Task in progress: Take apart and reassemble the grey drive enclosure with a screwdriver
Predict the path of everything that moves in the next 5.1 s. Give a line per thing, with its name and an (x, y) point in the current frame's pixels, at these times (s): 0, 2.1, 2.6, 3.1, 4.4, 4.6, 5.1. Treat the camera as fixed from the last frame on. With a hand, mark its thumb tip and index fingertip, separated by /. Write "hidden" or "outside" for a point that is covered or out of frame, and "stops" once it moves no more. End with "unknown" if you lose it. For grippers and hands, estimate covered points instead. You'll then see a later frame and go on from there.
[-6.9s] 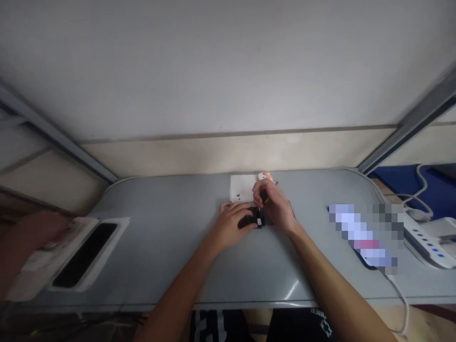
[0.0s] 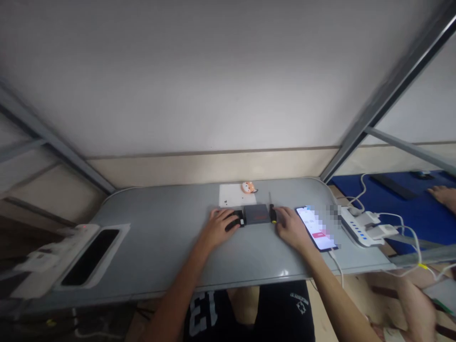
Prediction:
black and yellow screwdriver: (273, 213) hidden hidden hidden (246, 196) (242, 198) (245, 200)

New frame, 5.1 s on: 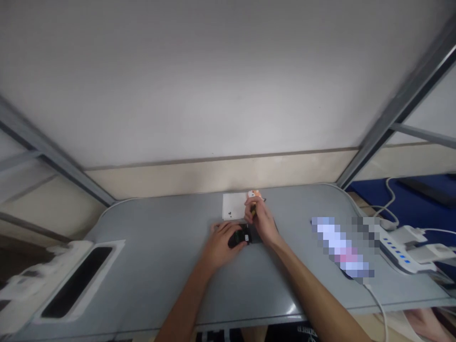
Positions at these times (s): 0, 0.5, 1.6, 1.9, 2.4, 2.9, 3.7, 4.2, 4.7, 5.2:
black and yellow screwdriver: (252, 213) (253, 213) (245, 209) (244, 210) (252, 206) (265, 206) (261, 208) stops
left hand: (244, 241)/(243, 232) (243, 243)/(244, 233) (246, 245)/(245, 231) (246, 245)/(245, 232) (245, 244)/(244, 233) (228, 231)/(231, 227) (232, 232)/(235, 226) (245, 244)/(245, 223) (245, 245)/(247, 226) (243, 239)/(244, 228)
right hand: (257, 201)/(247, 206) (256, 202)/(246, 209) (248, 192)/(244, 202) (247, 193)/(243, 204) (256, 188)/(253, 199) (275, 185)/(271, 194) (270, 190)/(268, 197) (272, 189)/(269, 197) (266, 192)/(265, 202) (266, 193)/(267, 204)

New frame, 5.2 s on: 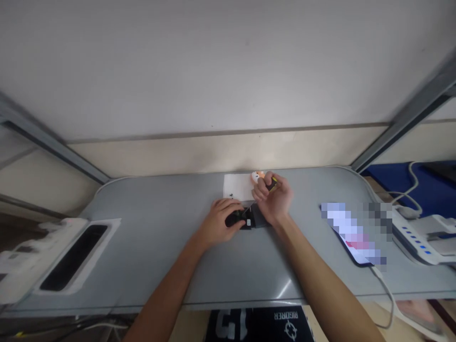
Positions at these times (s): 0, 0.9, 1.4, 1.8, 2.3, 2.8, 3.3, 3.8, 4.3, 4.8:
black and yellow screwdriver: (266, 191) (265, 191) (259, 196) (258, 195) (251, 197) (253, 195) (259, 194) (257, 194) (252, 195) (258, 189)
right hand: (272, 174)/(272, 187) (271, 174)/(272, 188) (261, 178)/(260, 192) (260, 178)/(259, 193) (250, 184)/(253, 189) (255, 180)/(256, 186) (260, 177)/(260, 184) (257, 176)/(258, 183) (257, 177)/(251, 184) (267, 171)/(256, 180)

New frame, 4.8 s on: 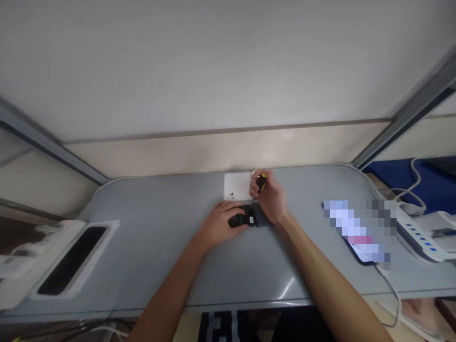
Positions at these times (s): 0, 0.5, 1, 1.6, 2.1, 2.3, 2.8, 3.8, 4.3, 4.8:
black and yellow screwdriver: (259, 188) (262, 188) (259, 192) (255, 192) (259, 190) (259, 192) (269, 179) (253, 185) stops
left hand: (246, 226)/(247, 217) (246, 226)/(246, 217) (246, 226)/(246, 218) (246, 227)/(247, 218) (246, 226)/(246, 217) (246, 226)/(246, 217) (246, 224)/(247, 216) (228, 202)/(230, 201) stops
right hand: (269, 169)/(257, 180) (257, 176)/(264, 182) (258, 176)/(262, 184) (260, 173)/(253, 184) (265, 171)/(253, 179) (257, 174)/(257, 184) (280, 165)/(274, 172) (268, 169)/(259, 176) stops

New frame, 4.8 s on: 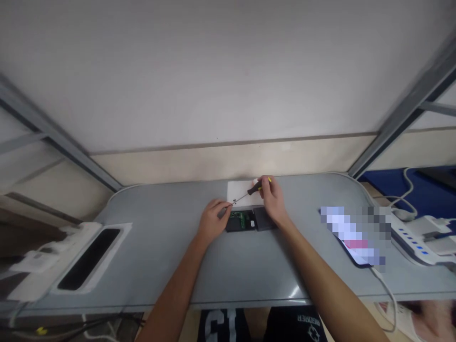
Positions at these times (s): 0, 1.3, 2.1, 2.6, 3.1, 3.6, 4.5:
black and yellow screwdriver: (252, 190) (249, 196) (243, 196) (243, 195) (243, 195) (243, 196) (251, 188)
left hand: (231, 206)/(233, 207) (220, 214)/(228, 209) (226, 215)/(234, 215) stops
right hand: (265, 178)/(259, 182) (255, 184)/(253, 186) (237, 190)/(244, 194) (248, 181)/(239, 185) (250, 179)/(240, 185) (250, 177)/(242, 183) (251, 181)/(250, 182)

